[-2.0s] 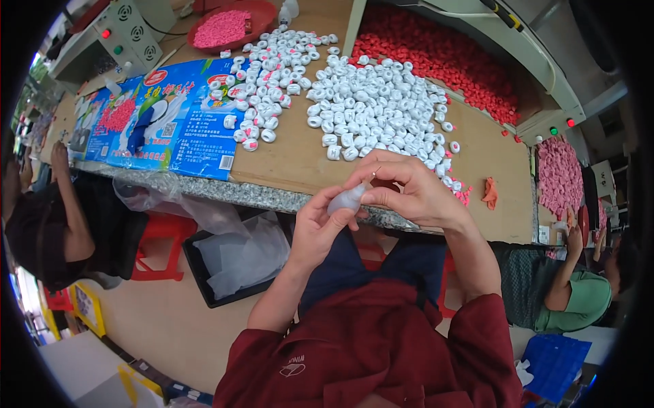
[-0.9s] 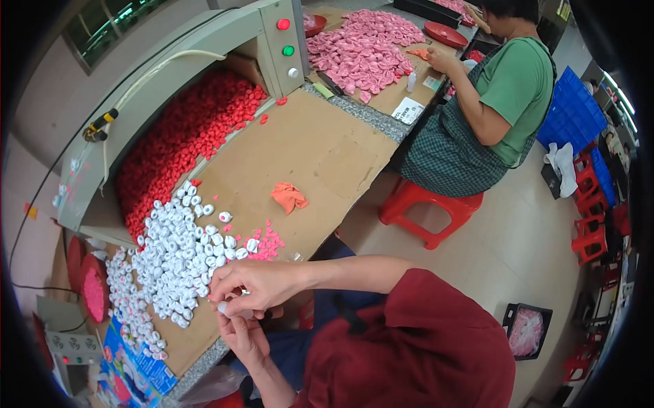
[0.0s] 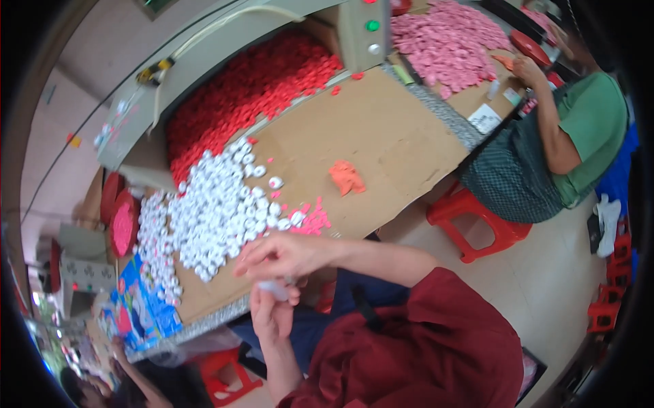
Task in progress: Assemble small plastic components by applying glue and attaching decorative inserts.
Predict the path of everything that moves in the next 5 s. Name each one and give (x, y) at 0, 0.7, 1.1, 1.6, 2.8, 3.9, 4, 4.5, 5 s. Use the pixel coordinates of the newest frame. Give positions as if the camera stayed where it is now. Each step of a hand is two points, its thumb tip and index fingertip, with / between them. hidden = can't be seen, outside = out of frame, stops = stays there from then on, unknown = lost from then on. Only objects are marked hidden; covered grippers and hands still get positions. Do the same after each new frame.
translucent glue bottle: (273, 290) (260, 272) (265, 287) (262, 284) (254, 271) (252, 271) (254, 270) (293, 270) (315, 275)
orange cloth: (346, 177) (346, 177) (346, 177) (346, 177) (346, 177) (346, 177) (346, 177) (347, 174) (302, 251)
left hand: (261, 292)/(273, 276) (258, 274)/(265, 257) (256, 288)/(276, 274) (254, 284)/(273, 273) (263, 272)/(265, 252) (266, 267)/(246, 259) (266, 267)/(247, 259) (295, 276)/(289, 260) (317, 284)/(313, 263)
right hand: (252, 276)/(244, 277) (250, 260)/(246, 255) (259, 276)/(243, 280) (255, 273)/(242, 279) (247, 266)/(240, 268) (243, 265)/(240, 258) (245, 265)/(242, 257) (350, 175)/(347, 163) (308, 251)/(297, 240)

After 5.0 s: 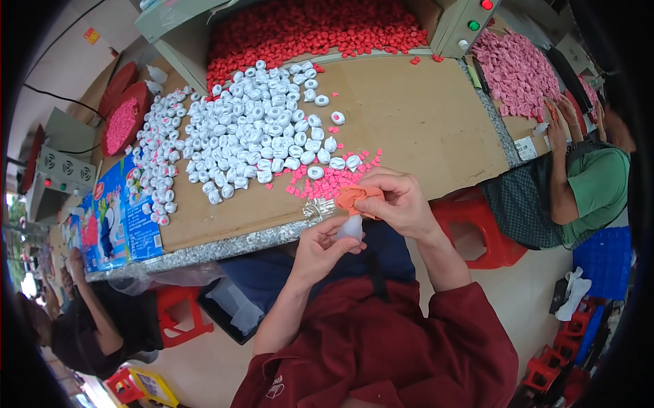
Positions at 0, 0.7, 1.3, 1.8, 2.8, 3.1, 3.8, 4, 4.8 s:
translucent glue bottle: (350, 230) (338, 238) (336, 244) (333, 238) (338, 269) (326, 245) (311, 232) (309, 233) (309, 237)
orange cloth: (358, 199) (413, 152) stops
left hand: (352, 239)/(351, 216) (343, 249)/(344, 225) (335, 252)/(341, 230) (343, 250)/(335, 223) (289, 267)/(285, 244) (277, 279)/(280, 267) unknown
right hand: (365, 200)/(356, 185) (420, 193)/(421, 176) (347, 226)/(336, 211) (337, 236)/(333, 224) (339, 281)/(333, 267) (324, 246)/(320, 247) (309, 226)/(305, 224) stops

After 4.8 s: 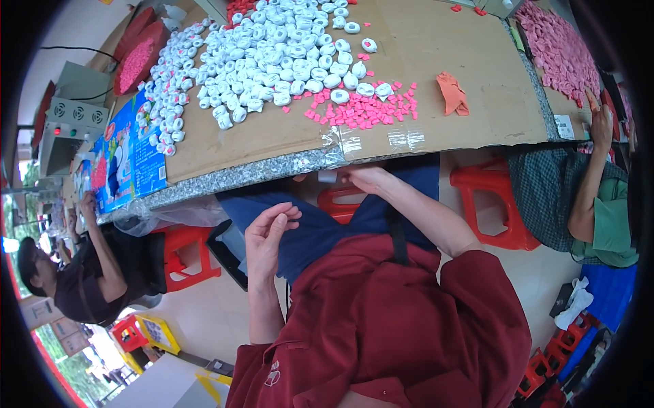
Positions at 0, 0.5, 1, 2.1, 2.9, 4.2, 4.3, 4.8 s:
translucent glue bottle: (328, 176) (335, 189) (369, 202) (403, 134) (374, 141) (379, 128) (372, 132) (438, 101)
white plastic shell: hidden hidden hidden (313, 115) hidden (296, 142) (296, 145) (329, 164)
right hand: (329, 164)/(321, 159) (335, 183)/(327, 186) (372, 224)/(359, 205) (392, 147)/(390, 124) (367, 152)/(365, 137) (372, 145)/(370, 122) (365, 150)/(364, 123) (433, 114)/(441, 94)

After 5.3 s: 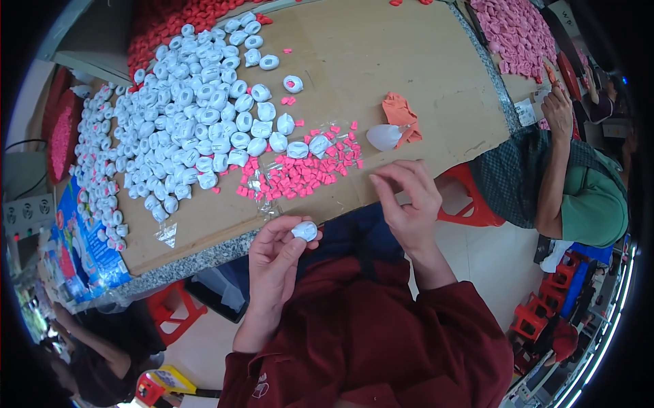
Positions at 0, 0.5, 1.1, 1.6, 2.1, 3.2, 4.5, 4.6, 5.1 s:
translucent glue bottle: (385, 137) (385, 137) (385, 137) (385, 137) (385, 137) (408, 149) (347, 218) (347, 218) (360, 212)
white plastic shell: (305, 232) (316, 220) (317, 227) (313, 226) (296, 231) (144, 231) stops
small pink insert: hidden (341, 217) (325, 229) (323, 228) (306, 233) hidden hidden hidden hidden
white plastic shell: (160, 213) (160, 213) (160, 213) (160, 213) (160, 213) (163, 219) (270, 214) (272, 214) (275, 211)
left hand: (299, 242)/(297, 218) (315, 232)/(309, 207) (317, 236)/(316, 214) (321, 239)/(312, 211) (303, 239)/(293, 220) (171, 223)/(156, 211) (269, 226)/(260, 203) (272, 226)/(263, 203) (275, 224)/(266, 201)
right hand: (379, 178)/(383, 172) (349, 218)/(348, 209) (329, 225)/(332, 217) (331, 229)/(330, 221) (352, 220)/(349, 211) (397, 158)/(404, 133) (340, 234)/(335, 208) (339, 235)/(335, 209) (352, 229)/(348, 204)

